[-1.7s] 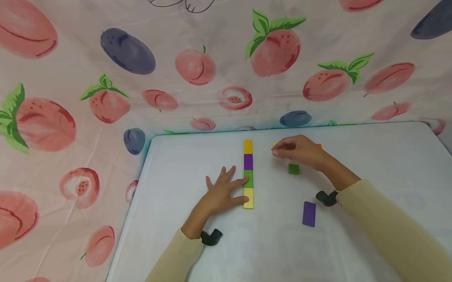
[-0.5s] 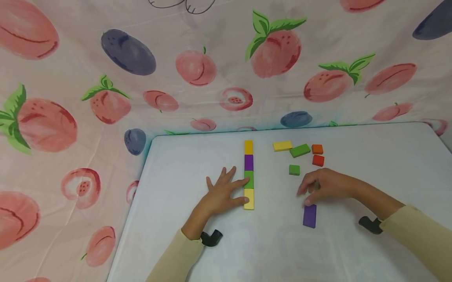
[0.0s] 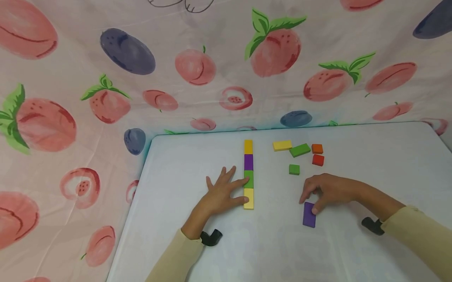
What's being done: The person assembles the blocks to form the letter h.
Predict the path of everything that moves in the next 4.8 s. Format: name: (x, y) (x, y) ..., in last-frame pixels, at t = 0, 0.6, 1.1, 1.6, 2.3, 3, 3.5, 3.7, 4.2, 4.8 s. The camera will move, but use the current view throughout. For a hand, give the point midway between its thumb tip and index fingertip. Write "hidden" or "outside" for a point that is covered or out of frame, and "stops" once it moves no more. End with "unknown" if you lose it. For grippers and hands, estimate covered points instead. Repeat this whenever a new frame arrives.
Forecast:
purple rectangular block: (309, 215) (309, 214) (306, 210) (306, 208) (298, 191) (295, 193) (294, 196) (293, 197) stops
right hand: (305, 208) (308, 209) (308, 205) (307, 206) (294, 187) (294, 189) (294, 192) stops

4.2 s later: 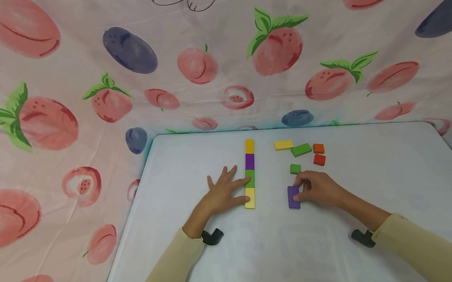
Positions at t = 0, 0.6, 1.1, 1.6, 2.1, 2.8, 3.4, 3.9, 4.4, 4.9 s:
right hand: (294, 194) (295, 194) (295, 195) (295, 195) (295, 195) (295, 195) (295, 194) (295, 194) (296, 184) (303, 158)

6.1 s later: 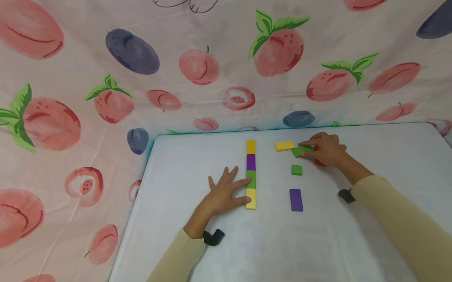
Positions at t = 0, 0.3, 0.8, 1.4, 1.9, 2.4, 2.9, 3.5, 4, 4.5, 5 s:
long green block: (302, 150) (302, 151) (304, 152) (304, 148) (305, 155) (299, 159) (293, 165) (296, 166) (294, 172) (294, 174) (294, 176)
right hand: (301, 149) (301, 151) (303, 151) (303, 146) (301, 149) (296, 154) (291, 160) (293, 161) (292, 168) (293, 170) (293, 172)

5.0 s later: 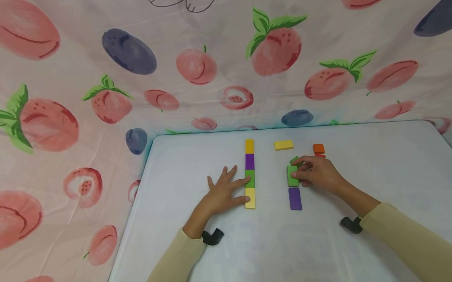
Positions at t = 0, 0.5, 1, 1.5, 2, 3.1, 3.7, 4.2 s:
right hand: (292, 171) (292, 173) (293, 173) (293, 174) (293, 175) (292, 180) stops

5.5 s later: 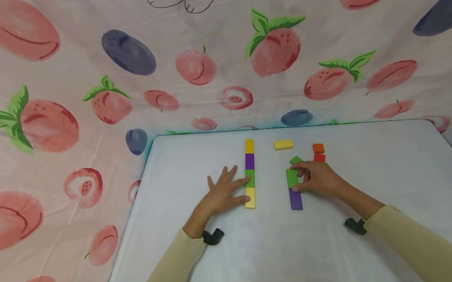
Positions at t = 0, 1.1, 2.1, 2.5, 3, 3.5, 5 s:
yellow rectangular block: (284, 145) (284, 145) (284, 145) (282, 145) (282, 145) (283, 145) (271, 148)
right hand: (292, 180) (293, 172) (289, 139) (287, 139) (286, 140) (287, 143) (273, 146)

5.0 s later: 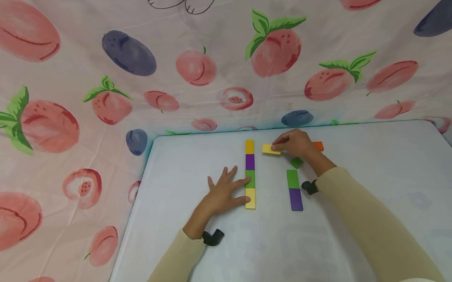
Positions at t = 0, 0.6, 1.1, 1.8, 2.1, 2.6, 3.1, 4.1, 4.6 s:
yellow rectangular block: (271, 149) (265, 153) stops

